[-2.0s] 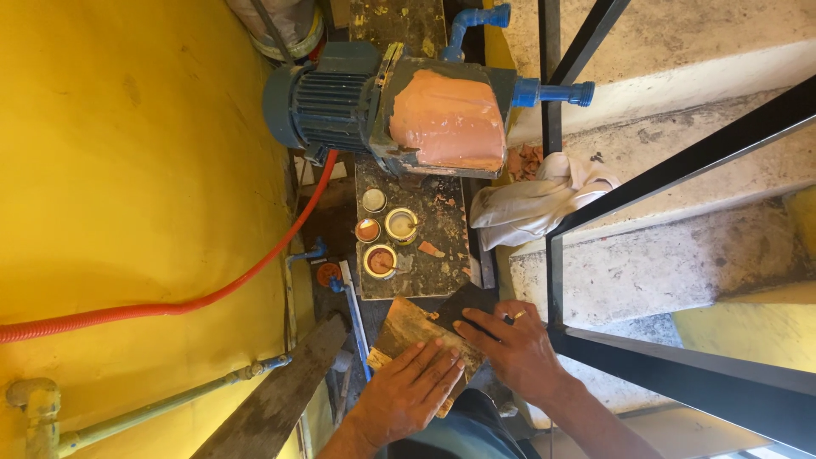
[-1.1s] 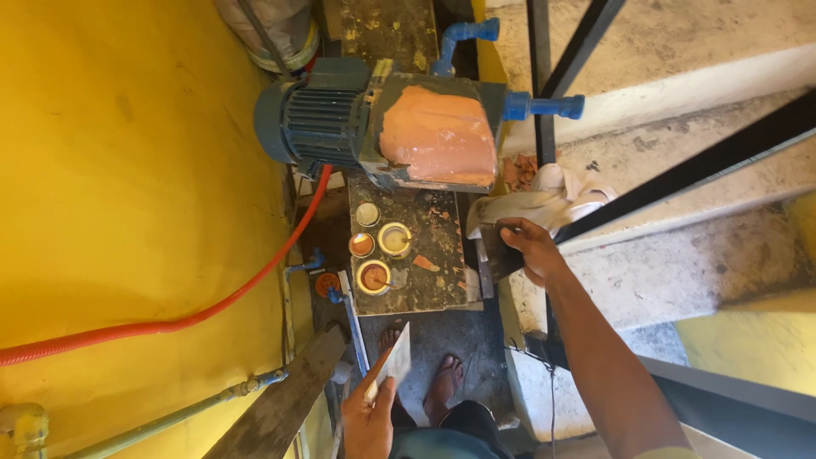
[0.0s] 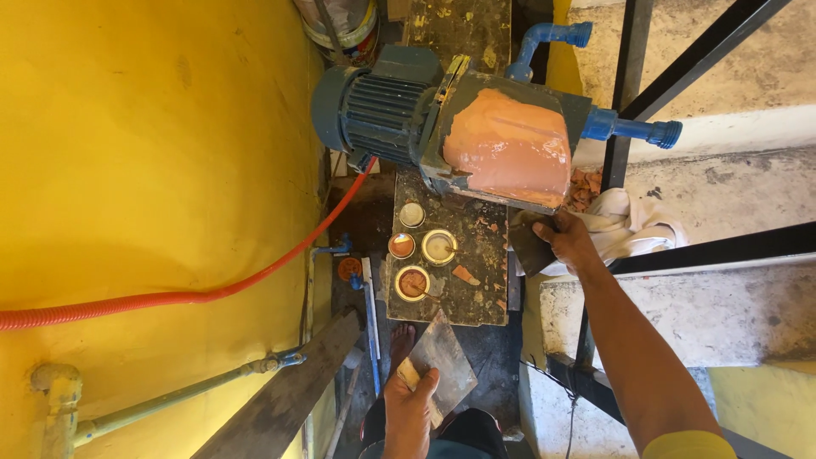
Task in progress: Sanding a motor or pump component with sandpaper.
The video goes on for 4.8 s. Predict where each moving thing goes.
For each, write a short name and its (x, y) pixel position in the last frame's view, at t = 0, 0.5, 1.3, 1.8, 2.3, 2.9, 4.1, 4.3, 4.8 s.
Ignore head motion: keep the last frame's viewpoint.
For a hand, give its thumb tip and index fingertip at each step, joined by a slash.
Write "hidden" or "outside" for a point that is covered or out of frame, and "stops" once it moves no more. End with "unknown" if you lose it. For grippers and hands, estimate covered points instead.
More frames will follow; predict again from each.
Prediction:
wide metal scraper with wooden grip: (439, 367) (463, 379) (443, 363) (437, 373) (451, 377) (440, 361) (414, 358) stops
dark folded sandpaper sheet: (533, 245) (560, 329) (519, 340) (488, 325) (507, 336) (489, 337) (472, 334) stops
left hand: (436, 374)/(414, 333) (458, 385)/(457, 373) (447, 380)/(445, 345) (462, 392)/(457, 355) (477, 398)/(469, 361) (469, 382)/(464, 346) (448, 364)/(433, 334) stops
right hand: (535, 227)/(534, 217) (567, 308)/(564, 292) (521, 357)/(533, 352) (484, 368)/(490, 351) (506, 364)/(507, 340) (485, 367)/(485, 339) (466, 355)/(468, 330) stops

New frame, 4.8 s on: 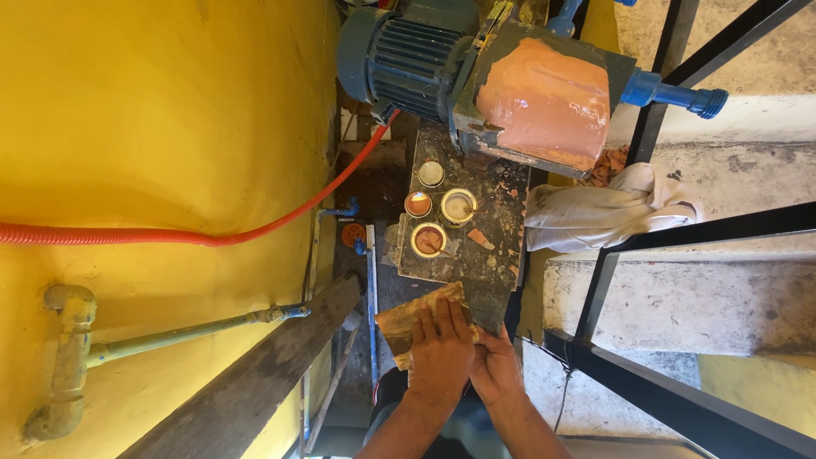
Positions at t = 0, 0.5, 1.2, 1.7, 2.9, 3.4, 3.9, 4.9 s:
wide metal scraper with wooden grip: (426, 325) (422, 324) (451, 337) (468, 346) (465, 347) (450, 335) (449, 334) (472, 352)
dark folded sandpaper sheet: (486, 310) (490, 322) (547, 338) (534, 330) (509, 318) (517, 342) (549, 366) (537, 335)
left hand: (457, 333)/(447, 303) (455, 339)/(450, 305) (475, 380)/(485, 343) (491, 395)/(503, 360) (482, 392)/(500, 361) (436, 336)/(433, 316) (431, 326)/(429, 308) (454, 340)/(451, 319)
right hand: (479, 330)/(484, 306) (490, 338)/(493, 315) (553, 367)/(532, 343) (544, 357)/(521, 335) (527, 341)/(504, 312) (533, 367)/(524, 330) (543, 401)/(533, 370) (533, 374)/(523, 333)

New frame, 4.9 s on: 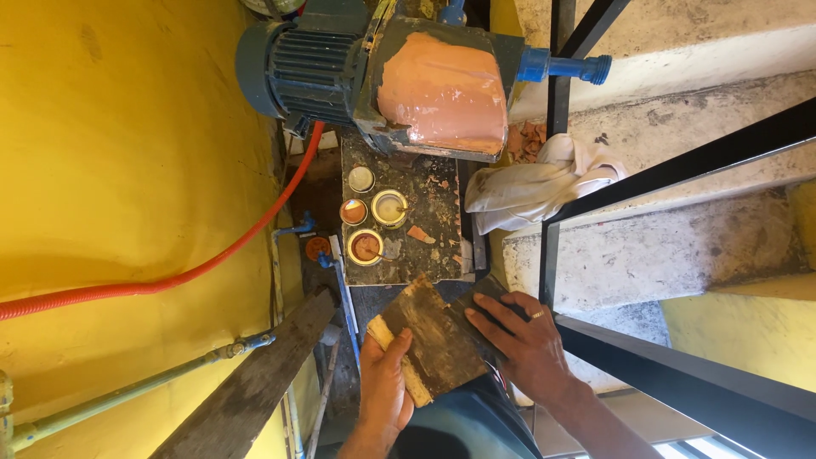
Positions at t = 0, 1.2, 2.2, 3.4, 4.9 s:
wide metal scraper with wooden grip: (426, 340) (412, 325) (392, 353) (379, 337) (413, 307)
dark folded sandpaper sheet: (486, 312) (482, 358) (467, 299) (476, 321) (479, 309)
left hand: (406, 332)/(403, 312) (385, 322)/(389, 301) (382, 355)/(372, 326) (385, 364)/(388, 325) (451, 330)/(452, 298)
right hand: (488, 351)/(469, 314) (475, 365)/(466, 337) (484, 318)/(471, 284) (487, 329)/(501, 299) (477, 317)/(480, 302)

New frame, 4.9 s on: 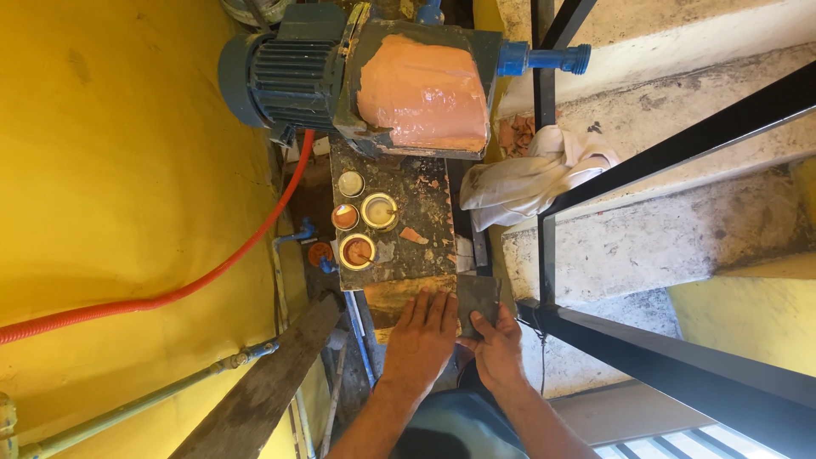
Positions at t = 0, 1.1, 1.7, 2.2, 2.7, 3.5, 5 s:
wide metal scraper with wooden grip: (409, 307) (411, 302) (402, 314) (386, 329) (383, 330) (403, 332) (396, 329)
dark folded sandpaper sheet: (477, 305) (474, 303) (471, 301) (486, 291) (476, 310) (463, 341) (457, 334)
left hand: (449, 328)/(447, 296) (453, 328)/(449, 298) (444, 337)/(441, 305) (418, 355)/(422, 316) (411, 353)/(415, 316) (401, 370)/(407, 323) (408, 359)/(414, 323)
right hand: (474, 313)/(477, 299) (503, 322)/(477, 305) (496, 298)/(486, 281) (493, 298)/(489, 284) (496, 312)/(494, 299) (466, 351)/(470, 323) (443, 348)/(457, 324)

